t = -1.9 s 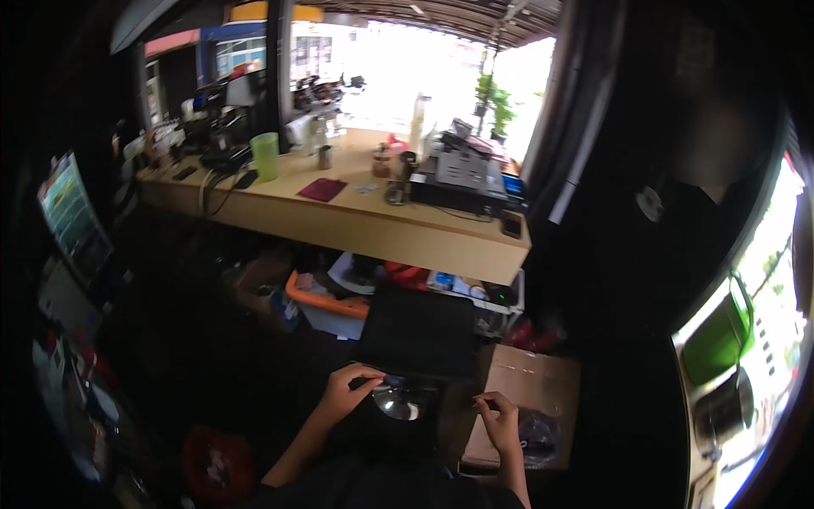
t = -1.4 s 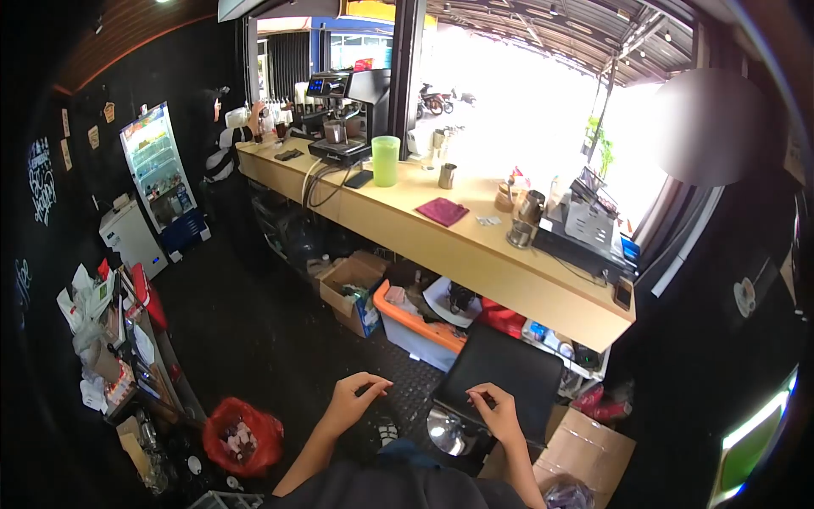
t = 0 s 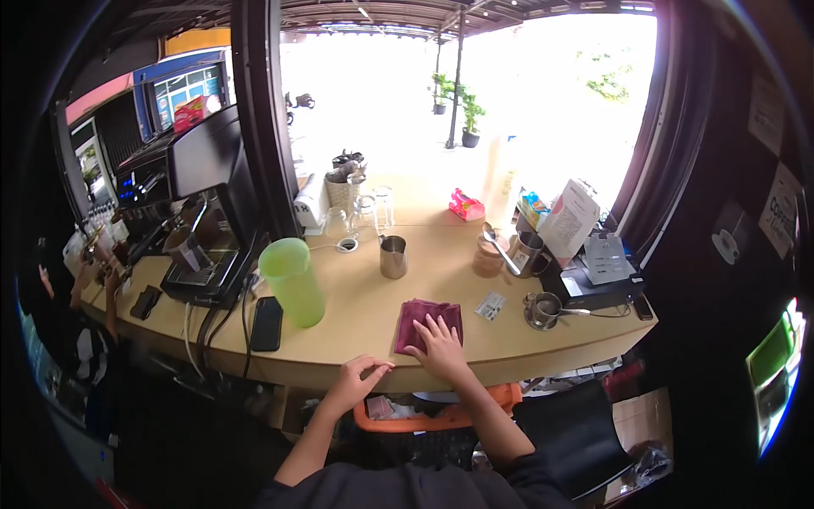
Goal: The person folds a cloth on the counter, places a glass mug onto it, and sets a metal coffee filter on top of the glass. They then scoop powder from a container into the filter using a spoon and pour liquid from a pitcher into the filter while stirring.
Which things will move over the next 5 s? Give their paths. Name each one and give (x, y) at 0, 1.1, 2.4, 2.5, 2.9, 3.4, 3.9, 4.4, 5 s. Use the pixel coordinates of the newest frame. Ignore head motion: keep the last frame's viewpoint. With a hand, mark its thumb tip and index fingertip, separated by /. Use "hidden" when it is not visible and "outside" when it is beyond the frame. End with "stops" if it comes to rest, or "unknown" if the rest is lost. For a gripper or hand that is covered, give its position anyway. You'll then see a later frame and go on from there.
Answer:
maroon cloth: (427, 327) (488, 302) (490, 308) (491, 304) (448, 314) (374, 298) (391, 302) (416, 315) (417, 317)
left hand: (384, 369)/(388, 366) (387, 309)/(390, 308) (388, 313)/(392, 312) (390, 312)/(393, 312) (387, 304)/(391, 304) (368, 296)/(375, 292) (383, 301)/(388, 297) (417, 318)/(419, 309) (414, 319)/(417, 312)
right hand: (406, 348)/(417, 320) (471, 312)/(487, 291) (471, 320)/(490, 297) (469, 315)/(489, 291) (430, 334)/(437, 304) (358, 332)/(356, 306) (372, 334)/(378, 307) (444, 327)/(445, 316) (533, 312)/(563, 310)

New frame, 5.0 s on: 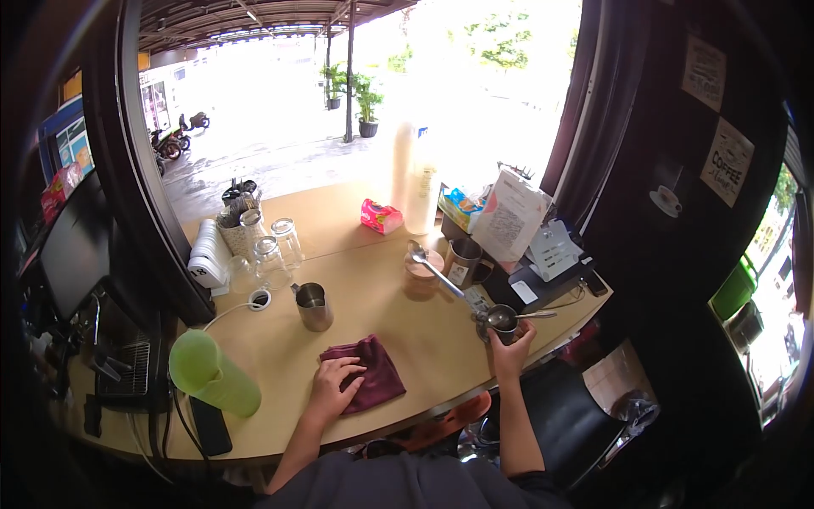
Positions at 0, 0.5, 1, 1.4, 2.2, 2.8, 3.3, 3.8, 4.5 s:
metal coffee filter with a spoon in it: (500, 322) (486, 313) stops
clear glass mug: (287, 242) (287, 242) (287, 242) (287, 242) (287, 242) (286, 243) (305, 249) (357, 272) (368, 319)
left hand: (362, 380)/(362, 370) (362, 380)/(362, 371) (368, 382)/(371, 367) (355, 377)/(355, 360) (293, 348)/(297, 342) (288, 346)/(292, 340) (288, 344)/(294, 340) (292, 347)/(298, 342) (323, 353)/(318, 337)
right hand: (490, 330)/(521, 319) (476, 322)/(506, 309) (386, 374)/(382, 352) (362, 381)/(356, 347) (312, 276)/(310, 272) (290, 248)/(277, 215) (308, 256)/(294, 225) (356, 280)/(344, 250) (369, 339)/(390, 305)

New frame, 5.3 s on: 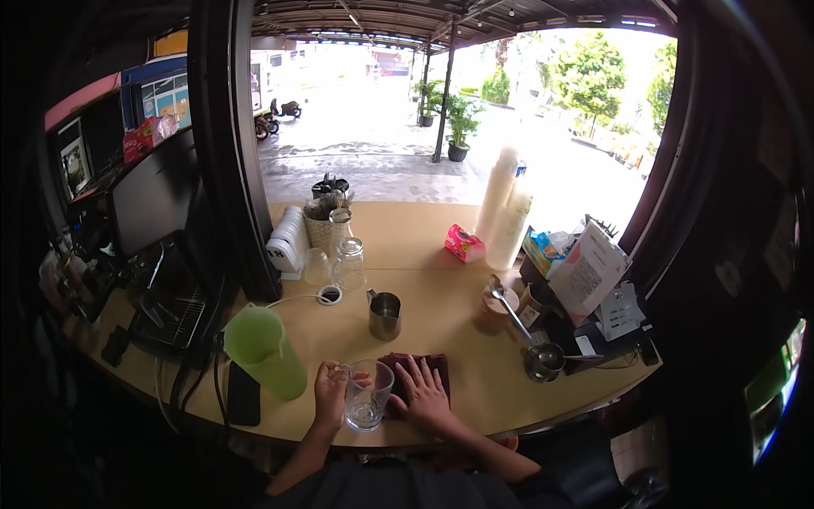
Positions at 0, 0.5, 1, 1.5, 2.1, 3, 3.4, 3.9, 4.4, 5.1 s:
maroon cloth: (417, 384) (431, 332) (414, 276) (399, 253) (394, 278) (434, 333) (435, 373) (431, 381) stops
clear glass mug: (366, 394) (359, 385) (355, 379) (351, 376) (351, 380) (352, 380) (355, 381) (359, 381) (363, 383) (378, 383)
left hand: (343, 367)/(340, 369) (342, 358)/(336, 358) (333, 356)/(330, 359) (326, 354)/(325, 358) (331, 356)/(327, 360) (327, 356)/(332, 361) (333, 354)/(337, 360) (335, 354)/(340, 360) (339, 355)/(345, 363) (354, 365)/(363, 369)
right hand: (389, 396)/(400, 363) (412, 335)/(424, 310) (393, 276)/(411, 257) (377, 252)/(388, 238) (380, 289)/(373, 277) (412, 346)/(409, 322) (410, 390)/(411, 360) (397, 397)/(409, 360) (396, 392)/(411, 358) (401, 394)/(417, 361)

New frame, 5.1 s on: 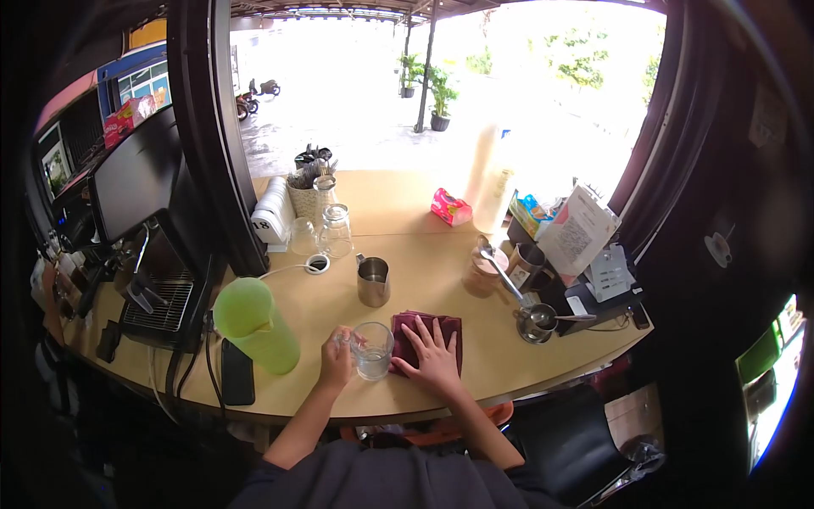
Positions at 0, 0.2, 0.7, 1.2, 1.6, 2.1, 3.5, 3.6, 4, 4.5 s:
clear glass mug: (371, 350) (371, 351) (367, 343) (433, 324) (432, 327) (433, 328) (436, 327) stops
green plastic pitcher: (254, 324) (254, 324) (254, 324) (254, 324) (254, 324) (254, 324) (255, 322) (256, 323) (278, 302) (310, 280)
left hand: (346, 333)/(355, 336) (349, 347)/(354, 339) (359, 361)/(355, 336) (417, 336)/(418, 319) (420, 343)/(419, 321) (426, 351)/(424, 322) (419, 349)/(421, 320) (419, 347)/(421, 322) (418, 348)/(416, 331) (421, 347)/(413, 335)
right hand: (395, 360)/(409, 325) (417, 359)/(424, 325) (422, 365)/(435, 327) (430, 364)/(465, 314) (431, 358)/(446, 328) (431, 357)/(446, 329) (248, 353)/(264, 269) (248, 353)/(261, 274) (266, 328)/(290, 257) (291, 300)/(327, 238)

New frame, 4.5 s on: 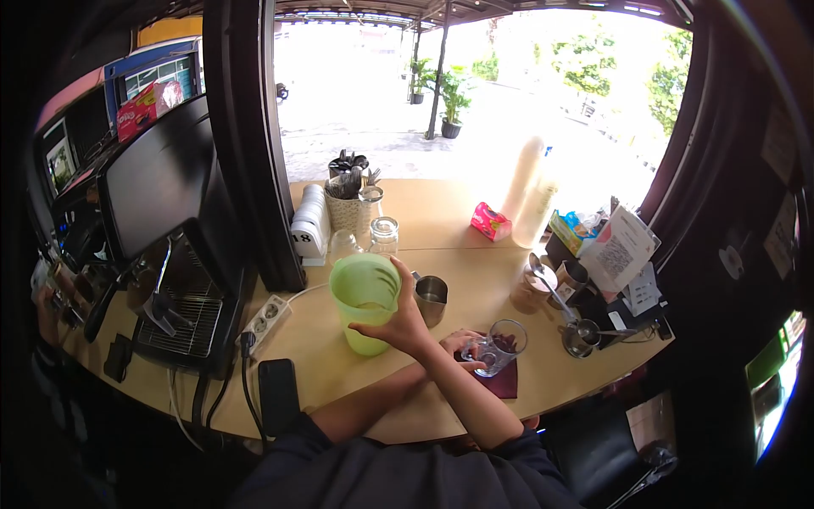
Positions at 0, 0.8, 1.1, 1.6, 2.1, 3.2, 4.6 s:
metal coffee filter with a spoon in it: (580, 337) (580, 337) (580, 337) (580, 337) (580, 337) (586, 335) (515, 320)
left hand: (482, 367)/(472, 355) (487, 366)/(488, 326) (488, 368)/(496, 324) (483, 370)/(495, 331) (481, 371)/(490, 332) stops
right hand: (354, 327)/(395, 258) (533, 343)/(557, 319) (511, 352)/(528, 327) (480, 365)/(506, 333) (481, 362)/(507, 333) (572, 331)/(614, 317) (499, 333)/(547, 288)

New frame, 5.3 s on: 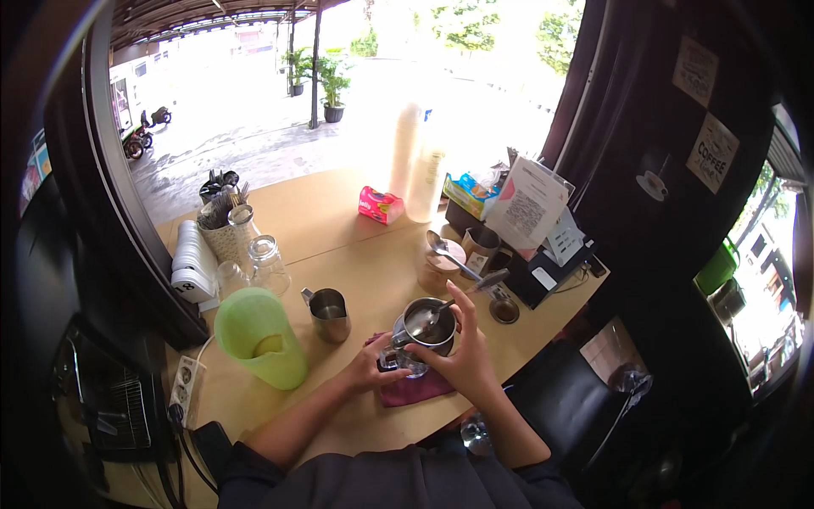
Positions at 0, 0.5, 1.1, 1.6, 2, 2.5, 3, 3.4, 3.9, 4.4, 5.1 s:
long silver spoon: (457, 262) (457, 262) (457, 262) (460, 263) (474, 254) (459, 323) (451, 354) (464, 367) stops
left hand: (409, 376)/(403, 333) (408, 378)/(402, 332) (412, 379)/(389, 304) (442, 361)/(427, 281) (384, 310)/(381, 278) (399, 293)/(394, 280) (420, 291)/(402, 265) (437, 292)/(426, 255) (442, 283)/(434, 256) (447, 280)/(443, 255) (443, 286)/(435, 252)
right hand: (409, 349)/(452, 285) (423, 359)/(471, 313) (472, 333)/(471, 326) (475, 276)/(468, 272) (493, 260)/(477, 260) (472, 331)/(467, 331) (473, 373)/(467, 364) (438, 258)/(444, 243) (419, 263)/(434, 240) stops

